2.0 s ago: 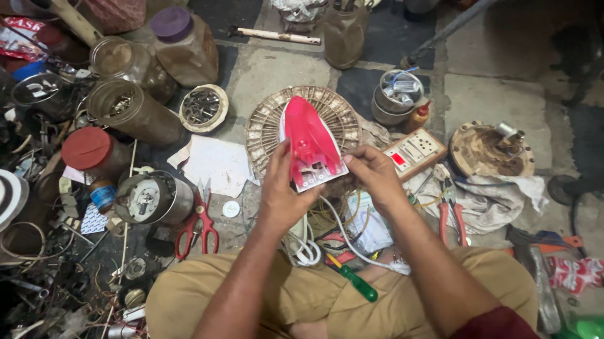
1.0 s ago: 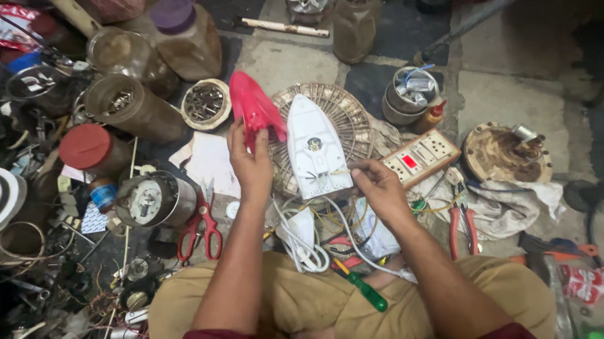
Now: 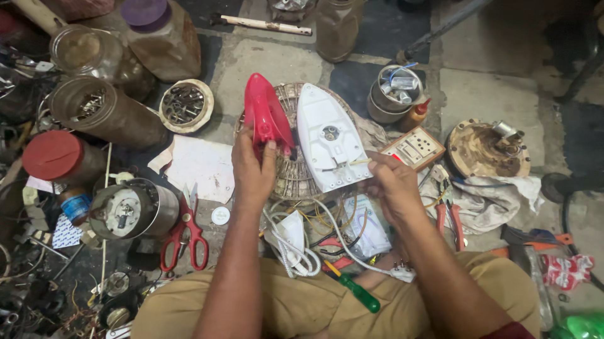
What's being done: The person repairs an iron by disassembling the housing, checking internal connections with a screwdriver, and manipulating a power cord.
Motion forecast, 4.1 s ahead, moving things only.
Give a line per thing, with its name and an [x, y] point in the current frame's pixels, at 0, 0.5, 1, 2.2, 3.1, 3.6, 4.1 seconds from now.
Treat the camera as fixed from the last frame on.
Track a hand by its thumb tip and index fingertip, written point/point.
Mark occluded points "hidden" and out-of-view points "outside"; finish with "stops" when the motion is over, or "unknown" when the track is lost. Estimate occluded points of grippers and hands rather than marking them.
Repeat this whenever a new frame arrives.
white iron base: [330, 137] [329, 139] [326, 143] [314, 143] [319, 142] [324, 144] [326, 149]
green and yellow screwdriver: [348, 282] [348, 282] [348, 282] [371, 210] [370, 164] [367, 163] [373, 179]
left hand: [272, 142]/[254, 126] [330, 175]/[314, 147] [320, 167]/[319, 164] [318, 163]/[312, 157] [307, 161]/[305, 155] [308, 165]/[301, 157] [286, 177]/[288, 164]
right hand: [371, 165]/[361, 156] [367, 168]/[360, 158] [377, 180]/[372, 175] [373, 231]/[368, 200] [352, 172]/[357, 162] [351, 170]/[363, 164] [352, 179]/[354, 179]

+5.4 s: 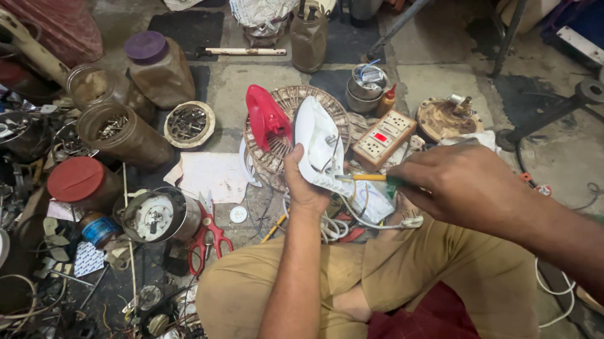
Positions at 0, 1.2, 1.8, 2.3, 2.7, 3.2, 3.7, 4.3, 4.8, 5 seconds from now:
white iron base: [320, 146] [340, 151] [334, 151] [333, 148] [331, 147] [336, 159] [325, 147] [312, 142] [306, 142] [305, 144]
green and yellow screwdriver: [389, 178] [364, 165] [381, 165] [396, 161] [354, 166] [364, 160] [375, 166] [374, 179] [360, 192] [362, 193]
left hand: [296, 147]/[322, 132] [311, 146]/[345, 135] [301, 149]/[333, 131] [298, 145]/[329, 124] [298, 145]/[330, 129] [311, 147]/[347, 133] [289, 149]/[323, 124] [287, 155]/[312, 130] [278, 158]/[300, 128] [275, 158]/[299, 123]
right hand: [404, 196]/[392, 175] [395, 165]/[391, 159] [394, 174]/[378, 158] [425, 182]/[398, 157] [400, 177]/[382, 163] [372, 167]/[358, 152] [394, 180]/[376, 162] [384, 190]/[377, 172] [377, 223]/[366, 195] [377, 228]/[364, 198]

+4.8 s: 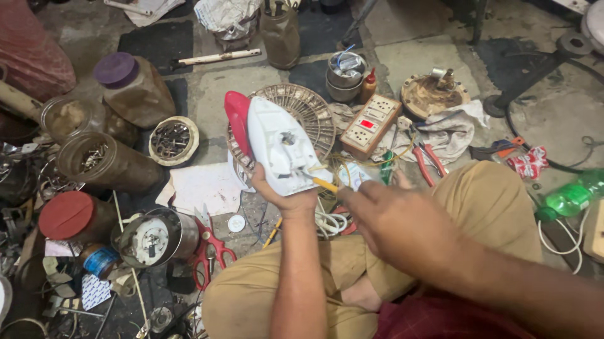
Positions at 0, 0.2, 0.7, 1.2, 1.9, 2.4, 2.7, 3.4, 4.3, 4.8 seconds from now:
white iron base: [282, 146] [281, 148] [290, 143] [297, 140] [296, 138] [284, 143] [302, 131] [274, 137] stops
green and yellow screwdriver: [339, 191] [340, 192] [381, 154] [336, 158] [337, 160] [350, 145] [372, 139] [376, 157] [361, 155] [361, 151]
left hand: [256, 166]/[275, 132] [252, 166]/[272, 128] [255, 159]/[285, 119] [264, 160]/[291, 125] [267, 160]/[294, 131] [255, 163]/[280, 124] [263, 146]/[284, 121] [268, 144]/[258, 129] [264, 146]/[263, 130] [265, 149]/[260, 133]
right hand: [359, 220]/[345, 193] [360, 225]/[343, 197] [357, 173]/[357, 157] [331, 176]/[334, 167] [327, 177]/[332, 172] [332, 161]/[332, 158] [356, 153]/[355, 152] [383, 169]/[374, 146] [369, 161]/[352, 145] [372, 153]/[352, 141]

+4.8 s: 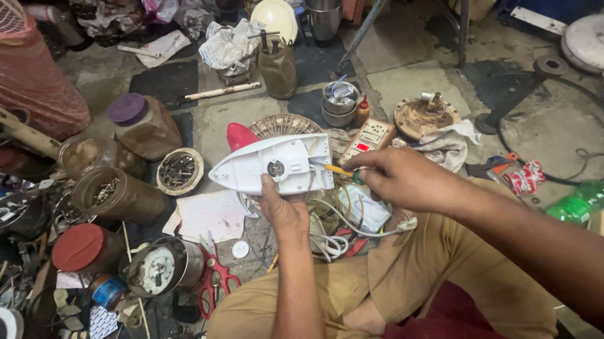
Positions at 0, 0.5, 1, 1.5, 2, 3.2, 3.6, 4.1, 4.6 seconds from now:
white iron base: [274, 166] [274, 166] [280, 166] [276, 167] [277, 167] [320, 181] [310, 178] [298, 162] [281, 172]
green and yellow screwdriver: [355, 174] [347, 175] [342, 178] [348, 176] [324, 166] [362, 163] [344, 158] [348, 181] [357, 171]
left hand: [265, 177]/[261, 162] [266, 174]/[258, 158] [263, 170]/[270, 159] [249, 174]/[264, 159] [252, 174]/[265, 159] [293, 174]/[305, 158] [292, 172]/[293, 158] [303, 173]/[284, 163] [267, 178]/[257, 166]
right hand: [365, 176]/[346, 165] [356, 188]/[342, 170] [382, 199]/[336, 174] [367, 196]/[358, 173] [339, 183]/[340, 169] [362, 155]/[372, 158] [355, 164]/[338, 150] [353, 182]/[382, 152] [341, 192]/[333, 166]

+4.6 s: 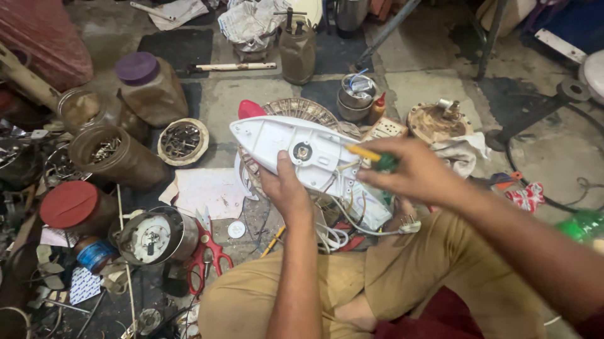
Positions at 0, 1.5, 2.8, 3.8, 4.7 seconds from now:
white iron base: [296, 151] [287, 143] [281, 145] [298, 146] [327, 130]
green and yellow screwdriver: [381, 160] [358, 150] [365, 148] [383, 145] [385, 148]
left hand: [282, 154]/[271, 142] [284, 151]/[266, 144] [273, 153]/[258, 148] [292, 153]/[278, 148] [310, 118]/[300, 119]
right hand: [361, 179]/[356, 151] [344, 158]/[357, 153] [347, 156]/[347, 148] [362, 149]/[365, 154] [370, 147]/[365, 152]

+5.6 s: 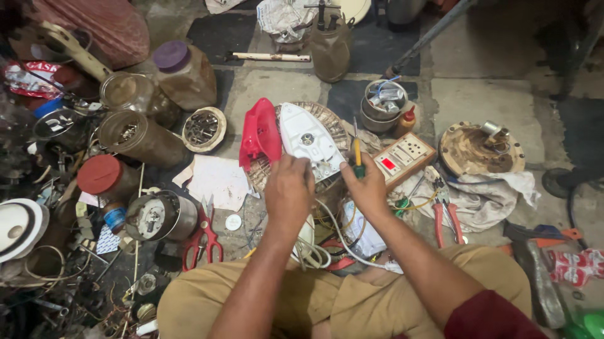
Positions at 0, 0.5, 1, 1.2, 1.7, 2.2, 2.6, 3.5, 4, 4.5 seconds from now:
green and yellow screwdriver: [359, 169] [345, 168] [340, 163] [342, 161] [343, 162] [344, 162] [339, 165] [345, 170] [346, 164] [335, 142]
left hand: [310, 173]/[307, 166] [315, 179]/[310, 178] [316, 166]/[309, 167] [314, 166]/[310, 166] [315, 171]/[316, 163] [315, 171]/[309, 164] [315, 170]/[310, 164] [312, 163]/[306, 162] [313, 169]/[310, 163] [313, 174]/[311, 168]
right hand: [342, 166]/[348, 158] [329, 168]/[331, 170] [325, 163]/[329, 163] [326, 164]/[329, 166] [324, 165]/[326, 169] [327, 162]/[328, 160] [322, 164]/[325, 159] [329, 166]/[333, 163] [330, 159]/[334, 154] [317, 145]/[323, 138]

